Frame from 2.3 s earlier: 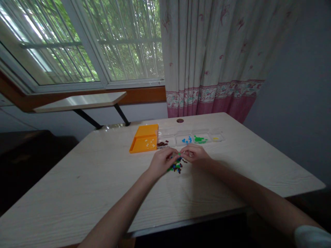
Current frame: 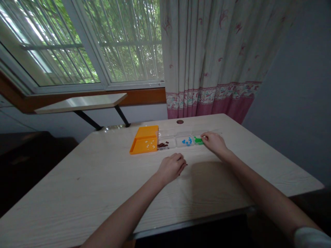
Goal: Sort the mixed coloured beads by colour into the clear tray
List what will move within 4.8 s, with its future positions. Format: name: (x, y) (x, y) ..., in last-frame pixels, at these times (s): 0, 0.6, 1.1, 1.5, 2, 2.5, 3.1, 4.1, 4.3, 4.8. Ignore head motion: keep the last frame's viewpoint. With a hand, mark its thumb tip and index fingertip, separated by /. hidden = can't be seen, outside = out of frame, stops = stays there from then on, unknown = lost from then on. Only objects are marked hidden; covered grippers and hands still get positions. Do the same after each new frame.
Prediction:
dark brown bead: hidden (181, 153) (181, 153) (175, 147) (169, 142) hidden hidden hidden hidden hidden
dark brown bead: hidden hidden hidden hidden hidden hidden (182, 156) (175, 147) stops
left hand: (185, 164)/(185, 165) (179, 154)/(180, 155) (179, 153)/(180, 152) (172, 150)/(173, 148) (166, 145)/(167, 143) (159, 142)/(159, 140) (179, 158)/(181, 156) (172, 150)/(174, 147) stops
right hand: (203, 137)/(201, 137) (184, 155)/(182, 154) (184, 155)/(183, 153) (185, 162)/(184, 162) (185, 161)/(183, 161) (186, 162)/(183, 163) (183, 156)/(183, 155) (184, 160)/(181, 156) (185, 160)/(182, 157) (187, 158)/(183, 157)

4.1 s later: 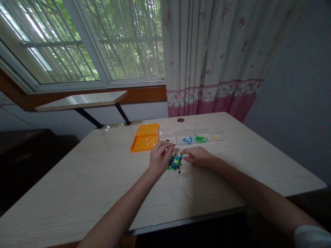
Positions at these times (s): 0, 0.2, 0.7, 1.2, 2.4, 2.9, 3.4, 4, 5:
dark brown bead: (175, 145) (175, 145) (174, 144) (159, 137) hidden hidden hidden hidden hidden
green bead: hidden hidden hidden hidden hidden (181, 154) (181, 154) (182, 154) (185, 147)
left hand: (173, 148)/(174, 145) (173, 147)/(174, 145) (172, 147)/(173, 145) (160, 139)/(161, 138) (176, 153)/(178, 153) (180, 158)/(181, 157) (179, 157)/(180, 154) (180, 157)/(181, 155) (169, 169)/(165, 168)
right hand: (185, 158)/(181, 155) (185, 158)/(182, 155) (187, 156)/(183, 155) (188, 156)/(185, 156) (185, 155)/(183, 154) (184, 155)/(182, 154) (183, 156)/(182, 154) (184, 156)/(182, 154) (187, 149)/(186, 148)

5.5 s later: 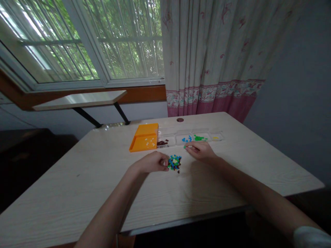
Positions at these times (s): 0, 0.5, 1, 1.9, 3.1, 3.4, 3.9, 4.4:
green bead: (185, 147) (198, 136) hidden hidden hidden hidden hidden hidden
green bead: hidden hidden hidden (179, 156) (183, 147) (183, 147) (200, 136) hidden
left hand: (169, 170)/(166, 168) (166, 169)/(166, 169) (171, 157)/(170, 161) (173, 157)/(175, 158) (169, 166)/(174, 165) (172, 167)/(174, 166) (171, 165)/(174, 165) (178, 158)/(177, 160)
right hand: (187, 149)/(186, 148) (201, 137)/(199, 136) (186, 151)/(184, 150) (182, 157)/(181, 157) (186, 150)/(185, 149) (186, 150)/(185, 149) (203, 136)/(202, 135) (186, 154)/(184, 151)

